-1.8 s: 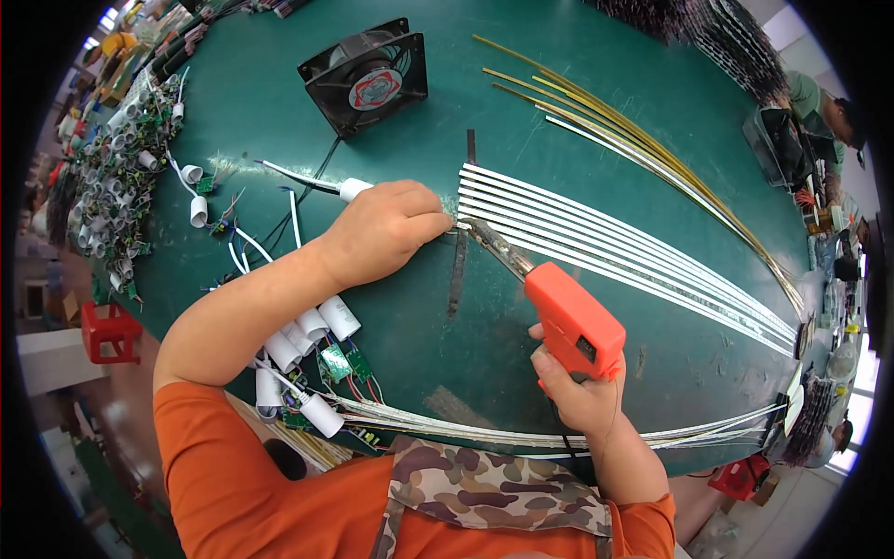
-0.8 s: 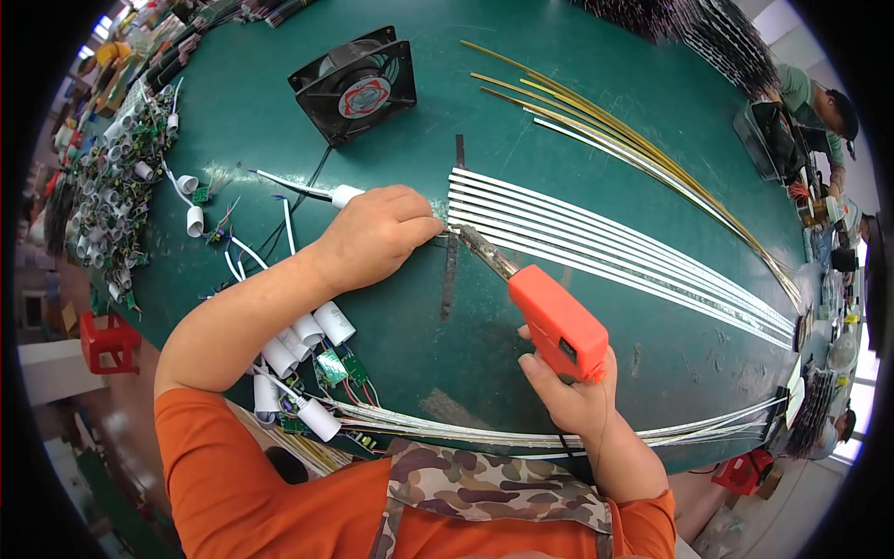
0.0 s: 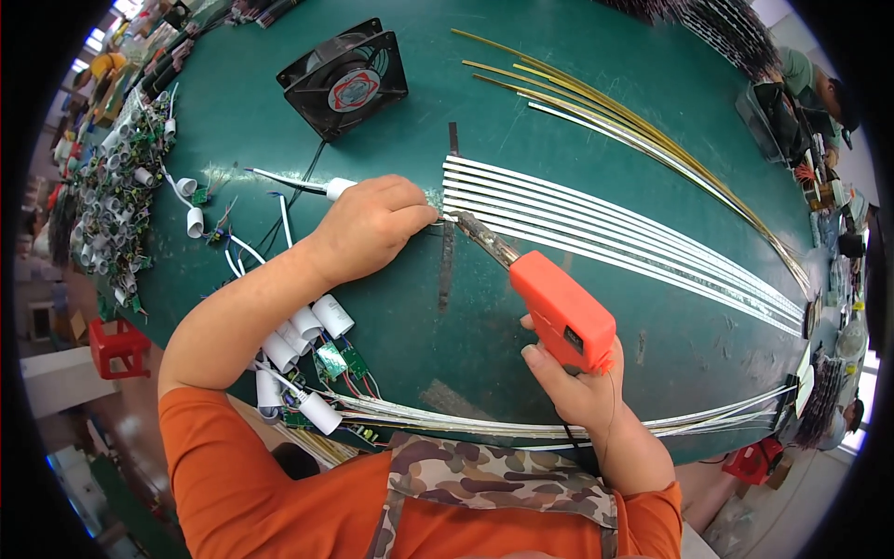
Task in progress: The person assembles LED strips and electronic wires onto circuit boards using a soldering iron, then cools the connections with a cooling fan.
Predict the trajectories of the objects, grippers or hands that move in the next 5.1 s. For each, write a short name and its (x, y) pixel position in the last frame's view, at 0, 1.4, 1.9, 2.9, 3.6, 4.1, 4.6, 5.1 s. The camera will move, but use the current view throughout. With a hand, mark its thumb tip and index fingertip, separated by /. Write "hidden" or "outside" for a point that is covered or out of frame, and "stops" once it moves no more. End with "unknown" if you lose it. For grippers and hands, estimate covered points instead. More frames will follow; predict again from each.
orange soldering gun: (562, 307) (573, 303) (559, 299) (580, 304) (570, 303) (561, 304) (614, 309) (653, 334)
right hand: (529, 353)/(538, 311) (542, 344)/(547, 304) (529, 341)/(535, 308) (545, 350)/(554, 303) (539, 347)/(545, 305) (533, 344)/(538, 320) (569, 351)/(578, 313) (609, 371)/(620, 327)

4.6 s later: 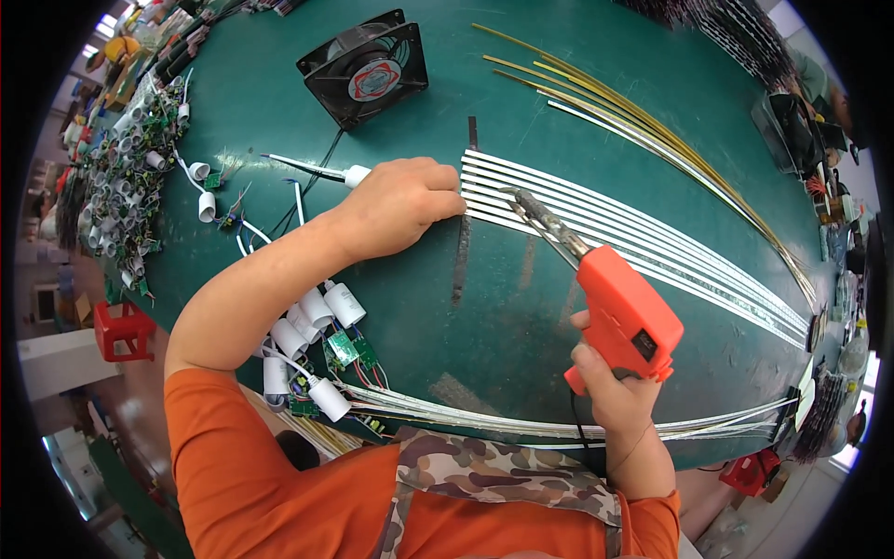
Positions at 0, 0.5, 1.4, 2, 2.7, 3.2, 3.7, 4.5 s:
orange soldering gun: (626, 309) (663, 336) (687, 332) (709, 335) (658, 302) (690, 303) (719, 300) (705, 315)
white socket with circuit board and wires: (356, 176) (355, 173) (393, 224) (350, 383) stops
white socket with circuit board and wires: (208, 207) (208, 207) (208, 207) (218, 232) (496, 318) (544, 366) (524, 392) (415, 235)
white LED strip: (640, 270) (640, 270) (638, 273) (665, 385) stops
left hand: (440, 209)/(458, 207) (436, 207)/(454, 207) (385, 237)/(396, 213) (219, 223)/(218, 192) (502, 255)/(512, 249) (607, 296)/(588, 300) (616, 348)/(601, 342) (421, 227)/(413, 221)
right hand: (580, 349)/(590, 312) (618, 370)/(631, 328) (647, 366)/(669, 312) (672, 361)/(691, 309) (600, 339)/(609, 300) (606, 342)/(624, 292) (627, 335)/(654, 296) (633, 350)/(650, 318)

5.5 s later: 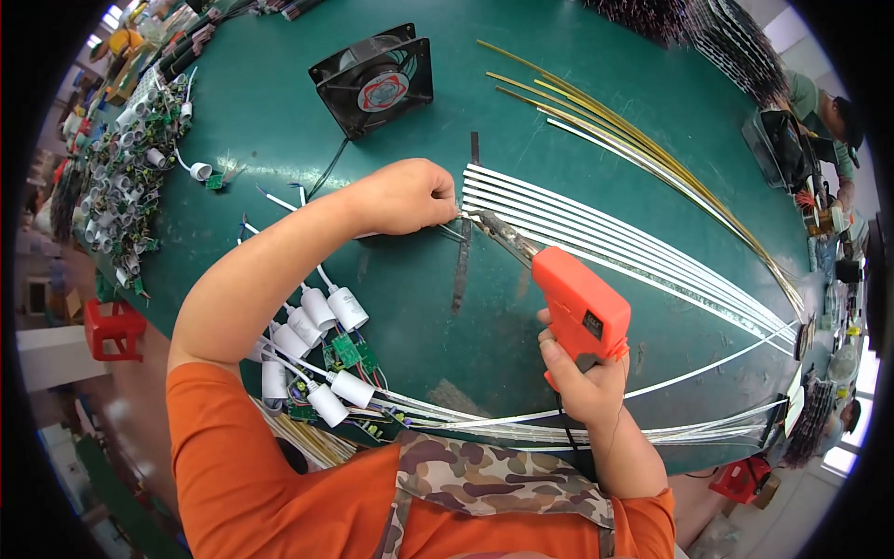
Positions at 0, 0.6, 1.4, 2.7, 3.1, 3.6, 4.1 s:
orange soldering gun: (580, 302) (561, 307) (587, 313) (584, 298) (573, 295) (563, 296) (581, 299)
white socket with circuit board and wires: (450, 229) (449, 231) (366, 232) (451, 223) (454, 228) (455, 229) hidden

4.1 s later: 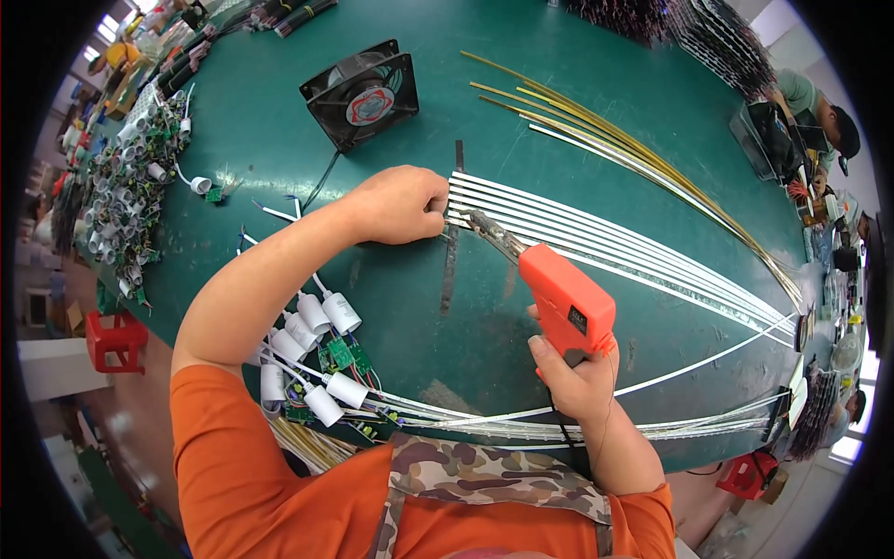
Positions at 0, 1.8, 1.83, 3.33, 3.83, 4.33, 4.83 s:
orange soldering gun: (566, 298) (549, 296) (548, 297) (658, 338) (663, 319) (655, 323) (512, 319)
white socket with circuit board and wires: hidden hidden hidden (411, 209) (364, 192) (346, 331) hidden
white LED strip: (623, 275) (623, 275) (623, 275) (610, 270) (732, 345) (751, 448) (751, 448)
left hand: (431, 218)/(427, 215) (431, 225)/(439, 223) (431, 225)/(439, 223) (410, 225)/(429, 187) (373, 228)/(392, 201) (383, 378)/(408, 338) (481, 434)/(493, 406)
right hand: (541, 338)/(546, 304) (527, 339)/(538, 300) (527, 340)/(538, 300) (616, 368)/(643, 321) (632, 357)/(660, 314) (620, 368)/(638, 321) (612, 363)/(642, 312)

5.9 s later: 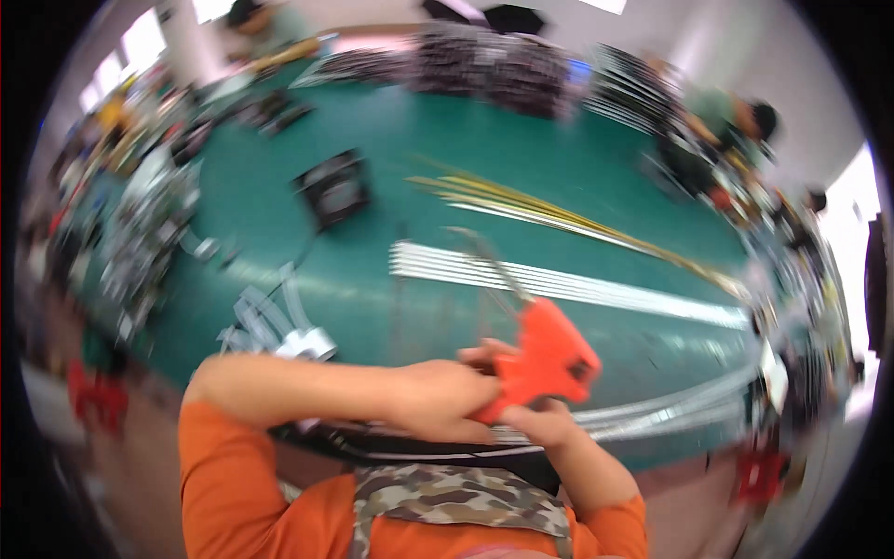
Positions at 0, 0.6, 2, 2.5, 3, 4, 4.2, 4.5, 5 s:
orange soldering gun: (550, 356) (588, 326) (588, 329) (579, 328) (553, 324) (467, 316) (467, 317) (474, 316) (462, 319)
white socket with circuit board and wires: (205, 249) (217, 261) (295, 295) (333, 298) stops
left hand: (492, 438)/(475, 403) (222, 258)/(220, 241) (362, 275)/(351, 265) (380, 282)/(376, 282) (387, 276)/(379, 278) stops
right hand: (503, 417)/(488, 350) (550, 360)/(554, 309) (549, 365)/(551, 320) (541, 364)/(544, 321) (518, 361)/(529, 317) (455, 348)/(455, 330) (455, 349)/(454, 331) (458, 352)/(458, 326) (452, 353)/(453, 312)

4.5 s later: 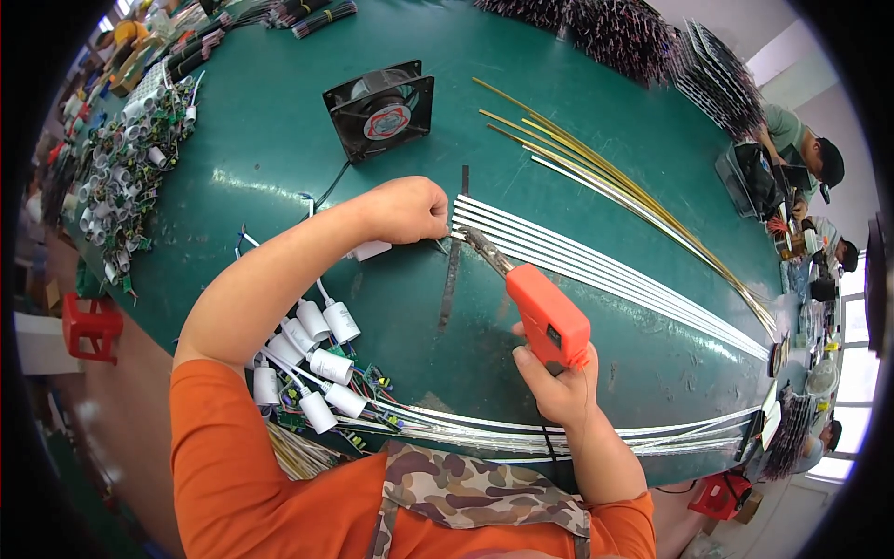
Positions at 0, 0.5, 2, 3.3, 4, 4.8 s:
orange soldering gun: (548, 313) (533, 315) (607, 351) (596, 346) (592, 347) (550, 311)
white socket with circuit board and wires: (372, 249) (370, 250) (437, 245) (435, 236) hidden hidden
left hand: (442, 232)/(431, 232) (442, 231)/(431, 231) (424, 234)/(434, 231) (426, 237)/(436, 231) (422, 241)/(431, 239) (432, 234)/(437, 232)
right hand: (520, 353)/(526, 321) (512, 353)/(524, 304) (572, 390)/(584, 346) (563, 386)/(571, 345) (561, 386)/(567, 346) (523, 356)/(533, 316)

